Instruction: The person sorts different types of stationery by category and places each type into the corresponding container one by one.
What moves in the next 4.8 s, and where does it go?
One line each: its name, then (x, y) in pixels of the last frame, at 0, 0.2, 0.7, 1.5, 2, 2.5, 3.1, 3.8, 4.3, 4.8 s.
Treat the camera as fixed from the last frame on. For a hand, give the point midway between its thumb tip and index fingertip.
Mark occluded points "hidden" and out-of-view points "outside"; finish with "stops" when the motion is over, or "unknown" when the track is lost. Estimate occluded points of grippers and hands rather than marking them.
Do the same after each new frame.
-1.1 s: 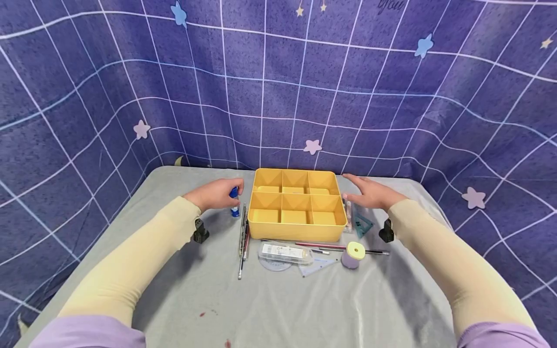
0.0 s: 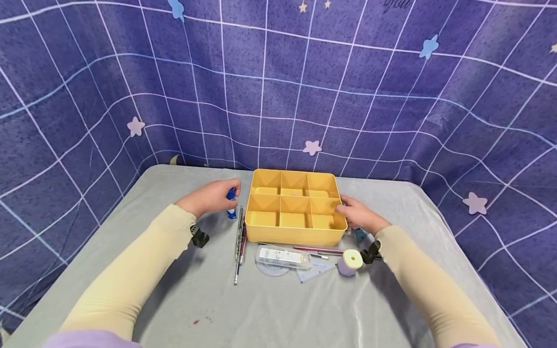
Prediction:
glue stick with blue cap: (231, 204) (231, 203) (230, 202) (259, 175) (263, 181) stops
left hand: (230, 199) (230, 199) (229, 197) (257, 168) (263, 178) (268, 177) (259, 166) (227, 211) (233, 222) (227, 212)

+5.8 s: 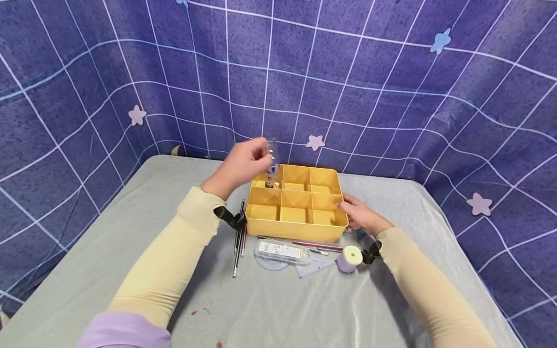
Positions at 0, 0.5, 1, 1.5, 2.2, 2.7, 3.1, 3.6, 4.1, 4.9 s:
clear straight ruler: (275, 166) (296, 202) (293, 210) (295, 213) (299, 218) stops
black pencil: (238, 232) (238, 232) (238, 232) (238, 232) (238, 232) (238, 232) (238, 232) (238, 232) (235, 231) (237, 197)
left hand: (261, 159) (289, 199) (284, 209) (286, 217) (291, 223) (285, 193) (239, 179) (230, 211) (230, 219) (234, 187)

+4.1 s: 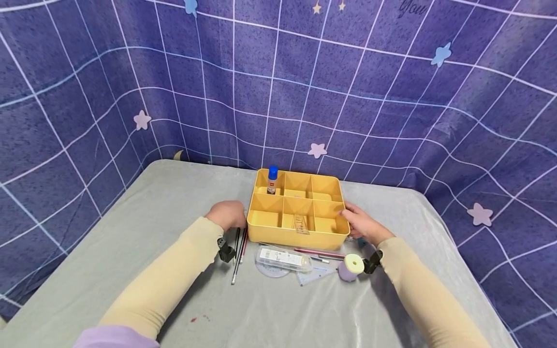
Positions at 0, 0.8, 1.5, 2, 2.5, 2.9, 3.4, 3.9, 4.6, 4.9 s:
black pencil: (238, 236) (241, 202) (269, 214) (271, 219) (273, 222) (280, 221) (282, 216) (281, 216) (281, 222) (281, 222)
left hand: (233, 224) (238, 192) (261, 211) (265, 215) (268, 217) (272, 216) (272, 216) (272, 212) (235, 205) (233, 219)

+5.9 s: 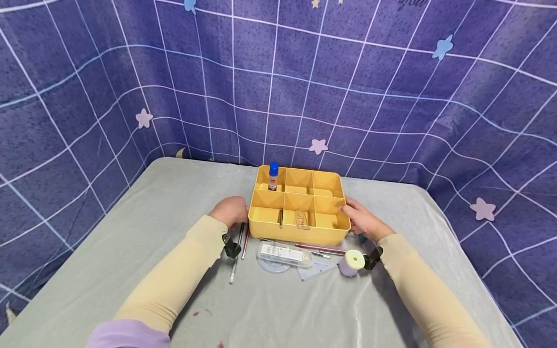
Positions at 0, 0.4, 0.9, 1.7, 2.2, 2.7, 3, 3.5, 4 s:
black pencil with white eraser: (237, 251) (246, 250) (237, 247) (246, 195) (274, 191) (269, 205) (265, 208) (260, 212) (256, 213)
left hand: (237, 219) (237, 216) (236, 216) (241, 158) (265, 182) (266, 206) (262, 210) (254, 217) (251, 230)

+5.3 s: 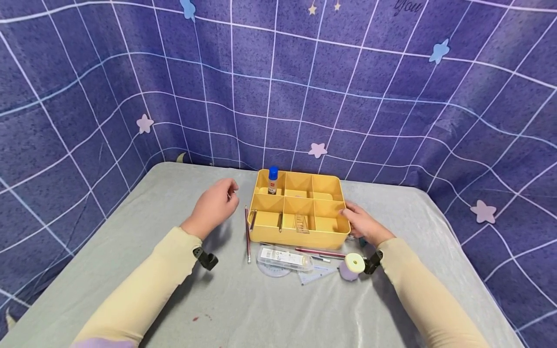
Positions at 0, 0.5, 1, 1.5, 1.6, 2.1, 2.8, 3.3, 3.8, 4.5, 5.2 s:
red striped pencil: (247, 236) (247, 236) (241, 240) (230, 226) (230, 219) (242, 182) (266, 196) (272, 211) (275, 213) (275, 219) (277, 225)
left hand: (229, 195) (235, 210) (237, 212) (235, 208) (233, 200) (242, 160) (264, 197) (269, 209) (271, 210) (271, 225) (270, 231)

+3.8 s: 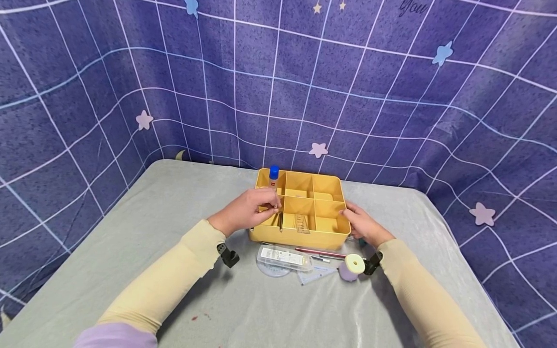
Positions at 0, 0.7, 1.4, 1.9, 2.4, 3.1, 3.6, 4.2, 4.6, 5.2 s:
red striped pencil: (277, 213) (276, 219) (278, 225) (279, 220) stops
teal triangle ruler: (362, 243) (362, 243) (362, 243) (362, 243) (362, 243) (362, 243) (362, 243) (362, 243) (363, 226) (368, 238)
left hand: (272, 210) (272, 225) (271, 231) (267, 207) (252, 184) (249, 195) stops
right hand: (331, 209) (332, 209) (332, 208) (333, 208) (333, 208) (332, 208) (333, 206) (356, 211) (357, 232) (364, 236)

